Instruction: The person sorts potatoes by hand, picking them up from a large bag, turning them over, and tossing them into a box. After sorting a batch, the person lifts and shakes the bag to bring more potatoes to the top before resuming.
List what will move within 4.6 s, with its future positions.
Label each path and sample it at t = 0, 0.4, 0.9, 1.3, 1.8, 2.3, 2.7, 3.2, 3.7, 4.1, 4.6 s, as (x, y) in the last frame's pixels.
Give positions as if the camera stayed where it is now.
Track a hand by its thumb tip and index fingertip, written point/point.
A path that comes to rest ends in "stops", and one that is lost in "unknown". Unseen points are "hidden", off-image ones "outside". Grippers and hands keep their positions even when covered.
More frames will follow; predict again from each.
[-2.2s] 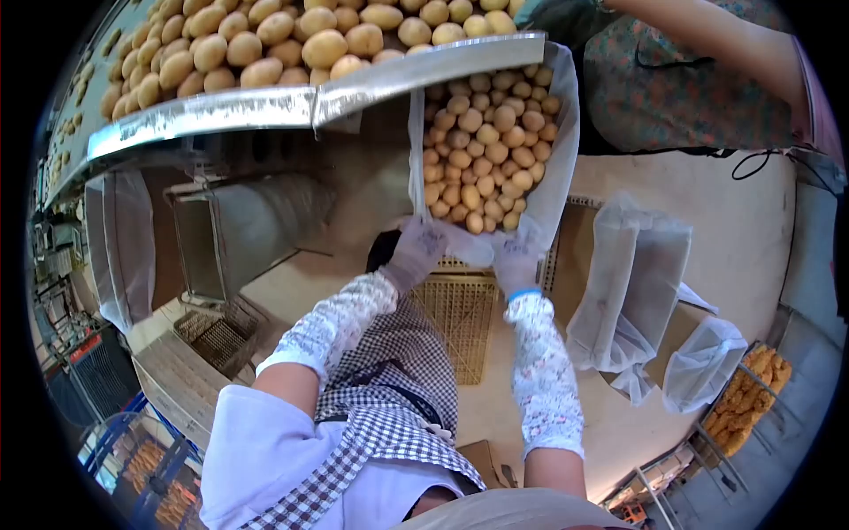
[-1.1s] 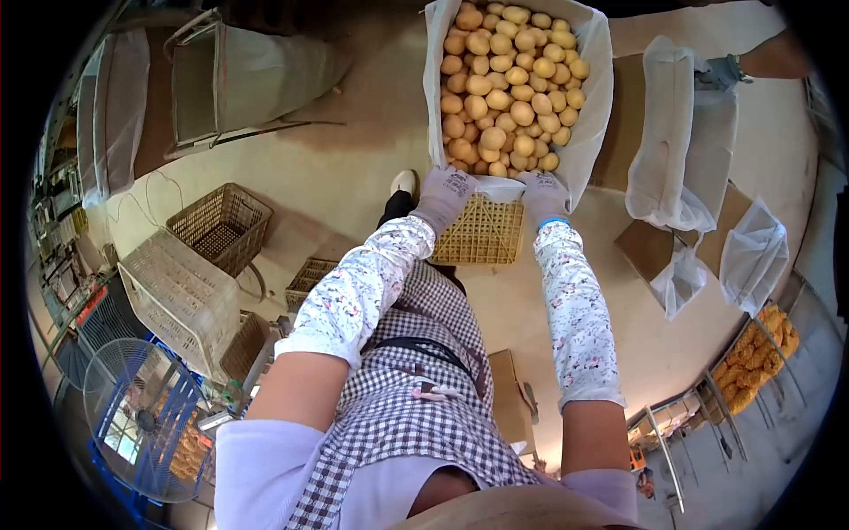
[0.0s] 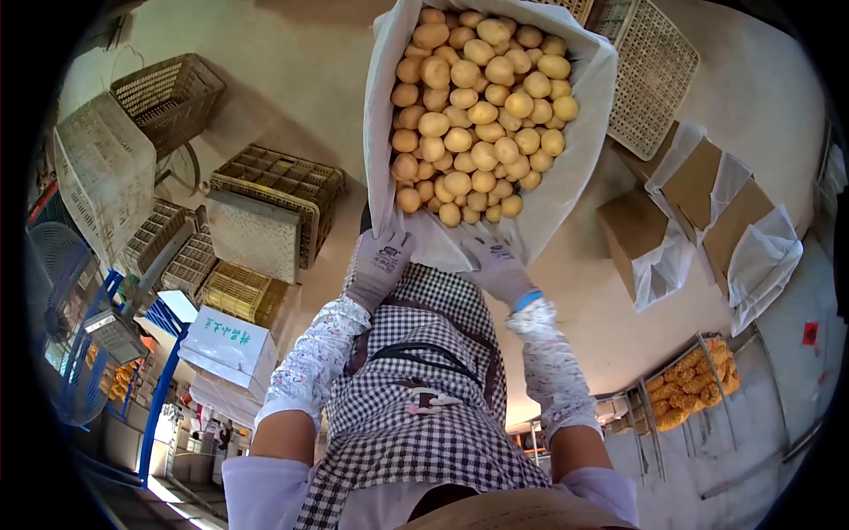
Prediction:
cardboard box lined with a white bag of potatoes: (484, 119) (465, 137) stops
yellow potato: hidden hidden hidden (458, 85) (435, 207) (374, 246) (366, 230) (362, 219) (367, 251) (379, 251) (415, 241)
left hand: (402, 254)/(407, 242) (409, 254)/(412, 240) (410, 259)/(414, 247) (409, 256)/(414, 246) (383, 260)/(387, 246) (378, 238)/(383, 205) (338, 205)/(374, 195) (338, 220)/(383, 203) (397, 271)/(357, 217) (373, 235)/(395, 234) (407, 240)/(419, 223)
right hand: (470, 256)/(470, 237) (520, 88)/(541, 72) (458, 160)/(474, 134) (453, 102)/(458, 72) (408, 228)/(446, 177) (397, 266)/(398, 225) (467, 108)/(475, 76) (440, 225)/(441, 201) (438, 221)/(438, 200) (436, 221)/(435, 202) (437, 227)/(440, 212)

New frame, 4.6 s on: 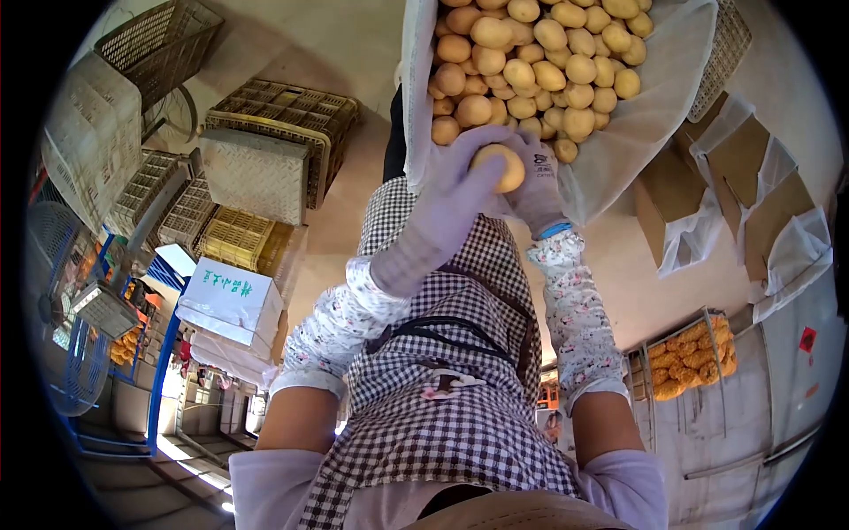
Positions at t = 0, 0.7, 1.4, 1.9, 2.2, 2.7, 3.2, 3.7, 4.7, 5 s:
yellow potato: hidden hidden (567, 64) (577, 143) (581, 138) hidden hidden hidden hidden hidden
yellow potato: hidden hidden hidden hidden hidden hidden (554, 78) (539, 123) (45, 212) hidden
left hand: (489, 166)/(505, 143) (515, 106)/(506, 74) (506, 183)/(501, 167) (469, 111)/(457, 89) (479, 126)/(464, 103) (505, 124)/(509, 120) (512, 108)/(514, 82) (548, 125)/(550, 86) (51, 230)/(53, 204) (226, 44)/(232, 5)
right hand: (501, 156)/(504, 139) (503, 162)/(505, 134) (560, 68)/(571, 47) (590, 167)/(582, 106) (608, 167)/(577, 119) (545, 119)/(566, 89) (542, 93)/(568, 74) (523, 160)/(570, 106) (429, 164)/(425, 131) (603, 79)/(597, 48)

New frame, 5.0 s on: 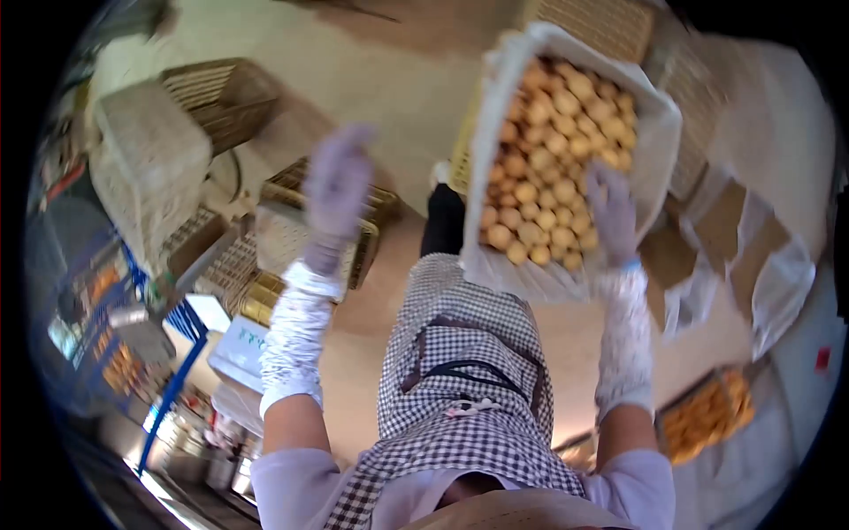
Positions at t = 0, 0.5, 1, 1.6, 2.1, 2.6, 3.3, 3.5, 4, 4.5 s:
yellow potato: hidden hidden hidden (585, 157) (609, 198) hidden hidden hidden hidden hidden
yellow potato: hidden hidden hidden hidden hidden (504, 203) (247, 428) (230, 408) hidden hidden
left hand: (351, 166)/(358, 139) (565, 110)/(552, 85) (516, 245)/(525, 223) (551, 126)/(548, 107) (548, 201)/(544, 196) (507, 184)/(519, 186) (254, 412)/(253, 414) (251, 370)/(250, 367) (525, 166)/(539, 145) (530, 165)/(531, 147)
right hand: (587, 193)/(583, 171) (581, 139)/(582, 123) (534, 240)/(538, 221) (577, 162)/(596, 147) (584, 200)/(620, 188) (564, 109)/(567, 89) (560, 98)/(559, 76) (559, 101)/(560, 78) (563, 206)/(564, 191) (554, 124)/(573, 117)

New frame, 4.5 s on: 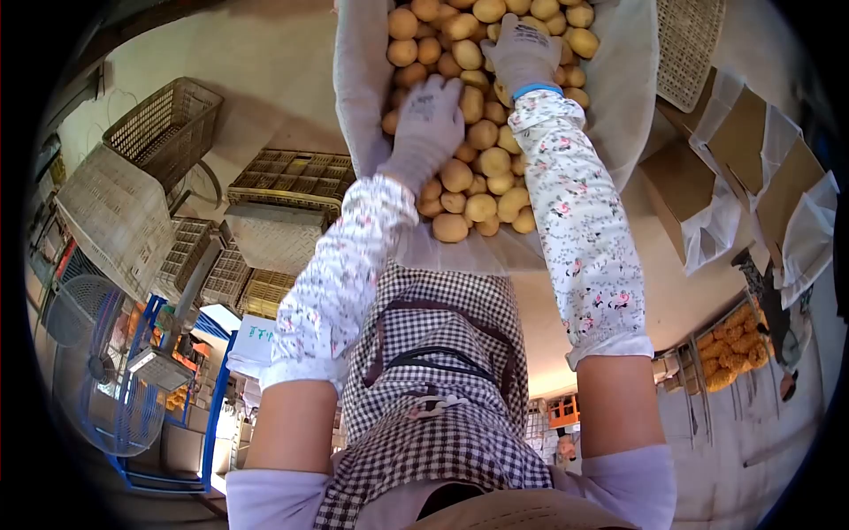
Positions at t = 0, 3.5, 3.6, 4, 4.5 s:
yellow potato: hidden hidden hidden (467, 190) (429, 210)

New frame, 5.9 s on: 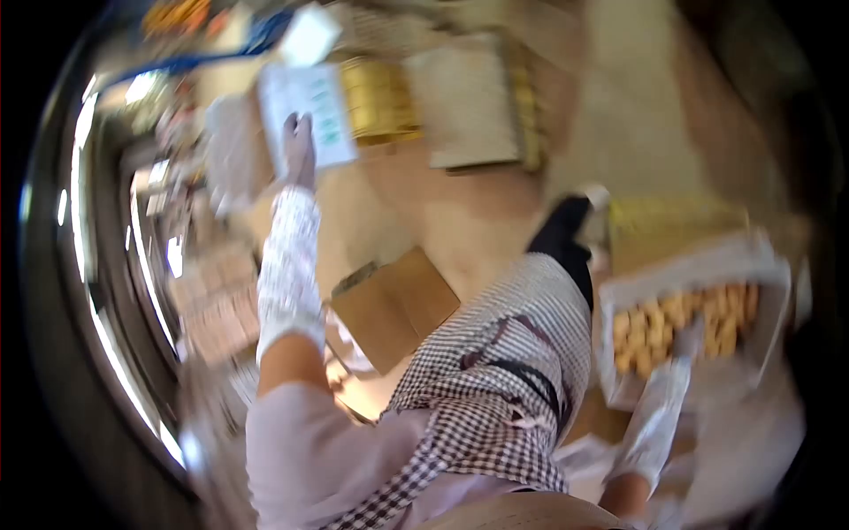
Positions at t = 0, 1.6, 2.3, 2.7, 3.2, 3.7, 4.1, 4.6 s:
yellow potato: hidden hidden hidden hidden hidden (729, 353) (713, 379) (710, 382)

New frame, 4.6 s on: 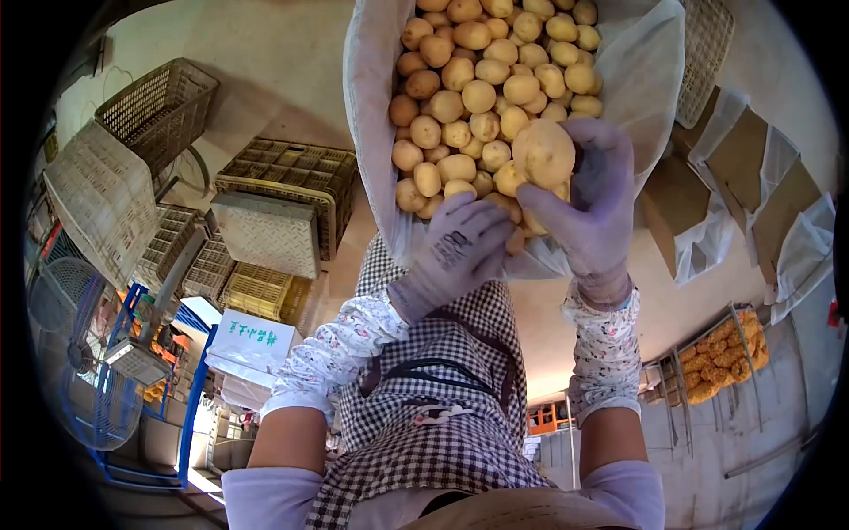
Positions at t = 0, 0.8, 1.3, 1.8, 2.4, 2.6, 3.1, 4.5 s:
handful of yellow potatoes: hidden hidden hidden hidden (501, 119) (495, 166) (499, 188) hidden
left hand: (499, 247)/(509, 223) outside unknown
right hand: (519, 194)/(564, 127) outside unknown

